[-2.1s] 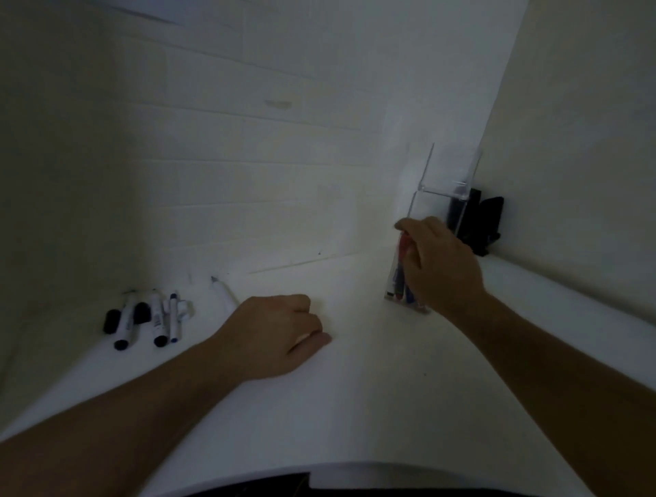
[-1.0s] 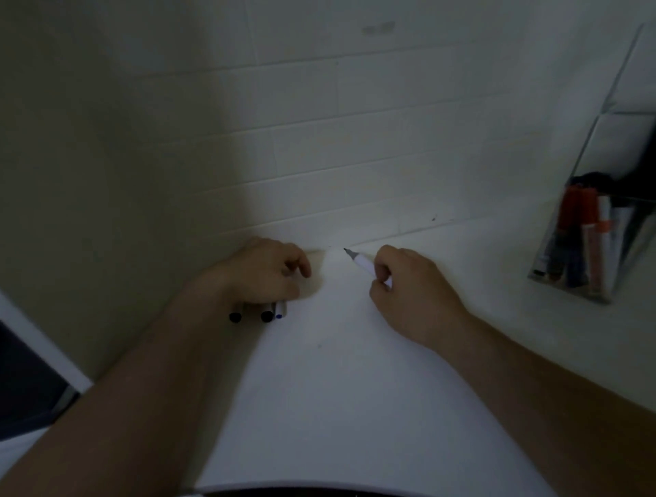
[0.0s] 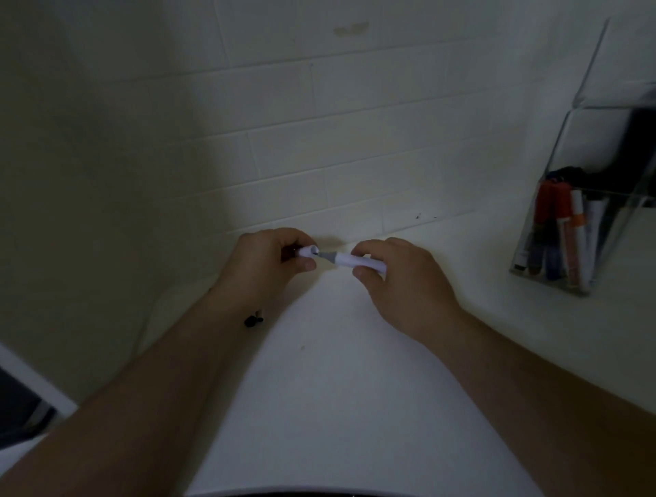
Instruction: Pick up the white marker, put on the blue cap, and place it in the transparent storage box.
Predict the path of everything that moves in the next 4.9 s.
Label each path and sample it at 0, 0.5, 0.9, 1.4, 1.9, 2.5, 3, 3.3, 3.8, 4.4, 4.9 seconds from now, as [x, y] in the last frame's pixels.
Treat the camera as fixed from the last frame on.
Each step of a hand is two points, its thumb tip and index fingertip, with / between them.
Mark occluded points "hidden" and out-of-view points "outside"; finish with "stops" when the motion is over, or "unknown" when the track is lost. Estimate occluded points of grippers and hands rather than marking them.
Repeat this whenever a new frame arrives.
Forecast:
white marker with gray tip: [364, 263] [363, 274] [366, 275] [396, 234] [615, 142] [593, 192] [579, 226] stops
white cap with light blue end: [308, 251] [325, 272] [328, 274] [357, 220] [585, 113] [577, 151] [572, 179] stops
thin white marker with blue band: [251, 303] [251, 303] [251, 303] [251, 303] [251, 303] [251, 303] [251, 303] [244, 299] [302, 278] [376, 274] [379, 253]
left hand: [313, 265]/[315, 252] [332, 282]/[336, 271] [334, 286]/[338, 278] [351, 242]/[356, 261] [415, 337]/[406, 334] [412, 336]/[379, 340] [364, 271]/[353, 286] [211, 214]/[230, 179] [238, 245]/[260, 243] [261, 281]/[283, 275] [266, 281]/[281, 268]
right hand: [358, 267]/[355, 255] [350, 270]/[358, 275] [354, 273]/[360, 277] [377, 234]/[374, 232] [586, 135]/[600, 137] [586, 194]/[577, 161] [380, 297]/[365, 297] [267, 308]/[271, 306] [302, 283]/[315, 281] [386, 277]/[380, 250] [398, 266]/[375, 248]

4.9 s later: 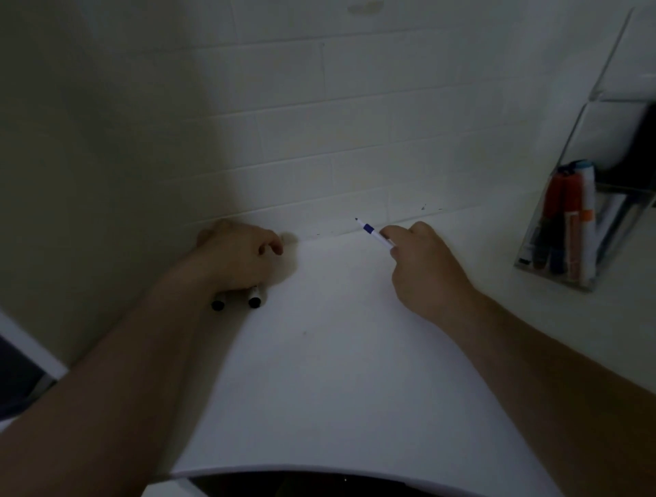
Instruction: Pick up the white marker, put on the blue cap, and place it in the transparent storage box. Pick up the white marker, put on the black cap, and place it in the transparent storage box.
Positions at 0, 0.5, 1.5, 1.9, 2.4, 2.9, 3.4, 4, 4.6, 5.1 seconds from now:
thin white marker with blue band: [385, 241] [382, 244] [386, 242] [381, 245] [381, 249] [440, 164] [619, 189] [609, 213] [598, 237] [598, 237]
small white and blue cap: hidden hidden [335, 232] [339, 235] [347, 246] [427, 152] [619, 139] [611, 168] [603, 194] [603, 194]
white marker with black tip: [256, 296] [256, 296] [256, 296] [256, 296] [256, 296] [256, 296] [256, 296] [256, 296] [227, 289] [299, 264]
left hand: [269, 266]/[284, 254] [285, 254]/[288, 250] [326, 234]/[332, 233] [333, 240]/[340, 235] [345, 246]/[346, 245] [375, 267]/[394, 226] [408, 306]/[428, 298] [397, 301]/[394, 305] [228, 174]/[232, 195] [240, 228]/[246, 232]
right hand: [403, 256]/[380, 236] [398, 259]/[379, 248] [372, 232]/[383, 247] [366, 238]/[376, 248] [361, 244]/[366, 245] [433, 161]/[423, 159] [608, 156]/[613, 108] [511, 218]/[488, 198] [230, 309]/[234, 290] [305, 276]/[303, 260]

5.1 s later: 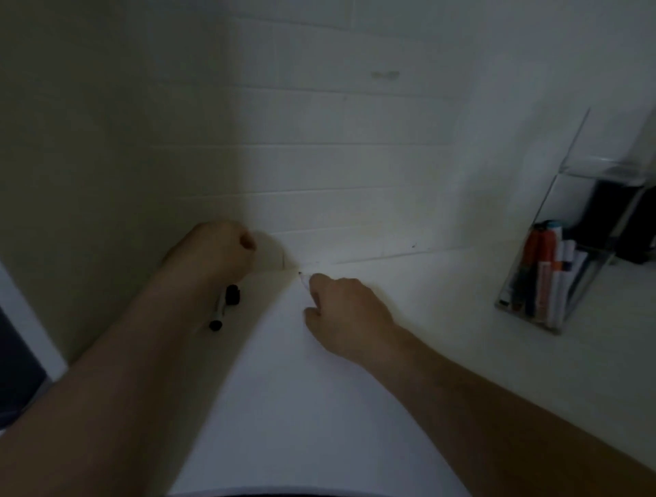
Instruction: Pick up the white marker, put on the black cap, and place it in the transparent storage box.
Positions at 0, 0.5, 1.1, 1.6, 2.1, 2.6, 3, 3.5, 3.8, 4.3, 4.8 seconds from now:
white marker with black tip: [311, 290] [386, 285] [398, 265] [392, 273] [391, 276] [384, 289] [386, 298] [389, 292] [464, 234] [579, 212] [606, 189]
black marker cap: [233, 295] [237, 287] [335, 269] [332, 266] [328, 262] [339, 268] [356, 290] [367, 280] [446, 202] [547, 187] [602, 154]
left hand: [247, 250]/[252, 254] [235, 308]/[255, 283] [341, 278]/[346, 270] [346, 271]/[351, 264] [339, 270]/[342, 259] [332, 268]/[346, 263] [350, 282]/[359, 291] [366, 273]/[375, 278] [409, 308]/[417, 271] [440, 367]/[432, 366] [437, 365]/[426, 367]
right hand: [309, 302]/[306, 286] [390, 297]/[408, 301] [404, 276]/[396, 261] [396, 276]/[390, 283] [393, 278]/[389, 286] [384, 284]/[384, 300] [379, 295]/[400, 318] [378, 287]/[367, 281] [455, 229]/[452, 220] [580, 200]/[587, 165] [608, 191]/[616, 130]

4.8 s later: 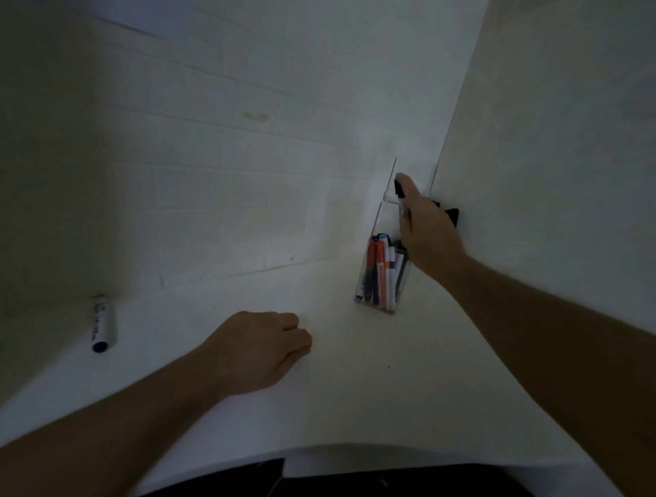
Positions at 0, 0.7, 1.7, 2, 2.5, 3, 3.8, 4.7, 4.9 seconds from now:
white marker with black tip: [404, 211] hidden [397, 276] stops
black marker cap: [400, 189] hidden [398, 255] stops
white marker with black tip: [99, 325] [99, 325] [238, 298] [258, 288] [267, 284] [282, 279] [268, 284] [266, 289] [274, 282]
black marker cap: outside outside [50, 331] [45, 326] [190, 314] [234, 299] [222, 284] [222, 285] [213, 271]
left hand: [307, 343]/[301, 348] [272, 324]/[245, 335] [42, 333]/[49, 329] [30, 332]/[45, 326] [191, 316]/[217, 311] [246, 308]/[251, 289] [233, 295]/[236, 280] [235, 290]/[241, 278] [225, 269]/[227, 273]
right hand: [405, 212]/[404, 175] [354, 263]/[341, 239] [245, 298]/[247, 297] [269, 288]/[279, 294] [275, 285]/[289, 290] [287, 278]/[301, 287] [273, 288]/[268, 282] [270, 291]/[266, 285] [277, 284]/[274, 279]

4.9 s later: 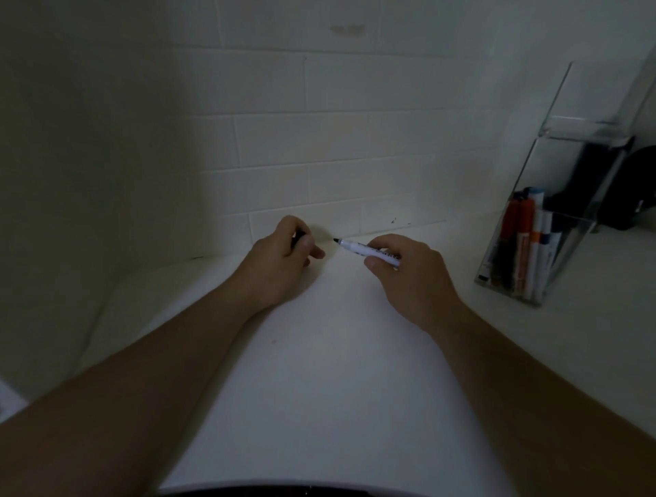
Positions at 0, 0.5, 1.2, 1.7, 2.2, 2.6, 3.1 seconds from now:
white marker with black tip: [369, 252] [363, 258] [357, 262] [358, 264] [409, 218] [618, 169] [569, 242]
black marker cap: [298, 238] [307, 252] [323, 261] [330, 264] [383, 200] [634, 115] [573, 201]
left hand: [310, 236]/[313, 241] [315, 255]/[315, 243] [328, 267]/[322, 269] [332, 267]/[316, 274] [357, 251]/[358, 250] [521, 295]/[489, 319] [512, 304]/[483, 326]
right hand: [371, 256]/[367, 250] [366, 263]/[362, 256] [359, 261]/[355, 257] [356, 266]/[348, 260] [400, 208]/[391, 212] [618, 138]/[628, 124] [583, 204]/[578, 196]

